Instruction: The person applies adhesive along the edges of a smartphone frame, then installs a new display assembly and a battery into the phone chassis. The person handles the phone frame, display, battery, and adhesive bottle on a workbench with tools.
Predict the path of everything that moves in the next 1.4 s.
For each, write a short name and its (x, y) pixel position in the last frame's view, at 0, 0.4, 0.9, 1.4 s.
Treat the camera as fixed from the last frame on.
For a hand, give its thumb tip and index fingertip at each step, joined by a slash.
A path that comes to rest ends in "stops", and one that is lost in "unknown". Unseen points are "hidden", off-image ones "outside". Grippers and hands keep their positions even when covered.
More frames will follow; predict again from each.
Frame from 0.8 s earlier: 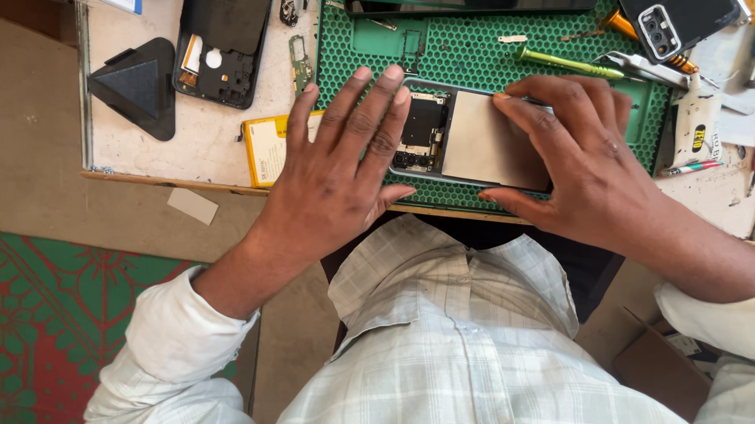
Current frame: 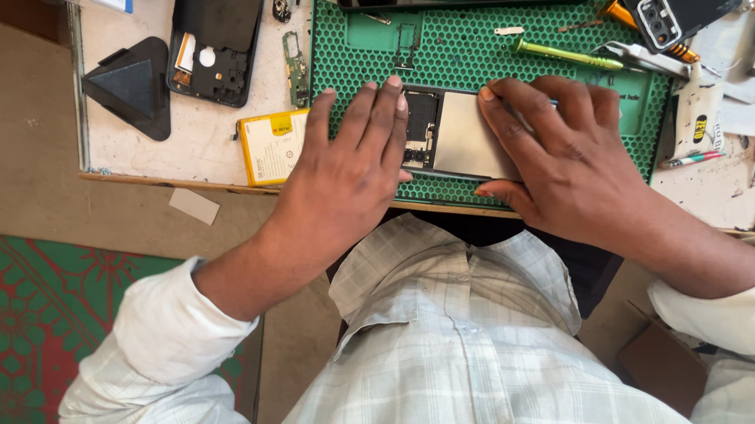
open smartphone chassis with silver plate: (460, 134) (464, 134) (483, 138) (485, 138)
left hand: (408, 175)/(398, 100) (408, 169)/(438, 82) (431, 158)/(477, 87) (475, 194)/(510, 103)
right hand: (481, 192)/(490, 96) (479, 196)/(493, 97) (557, 202)/(584, 130) (553, 202)/(583, 108)

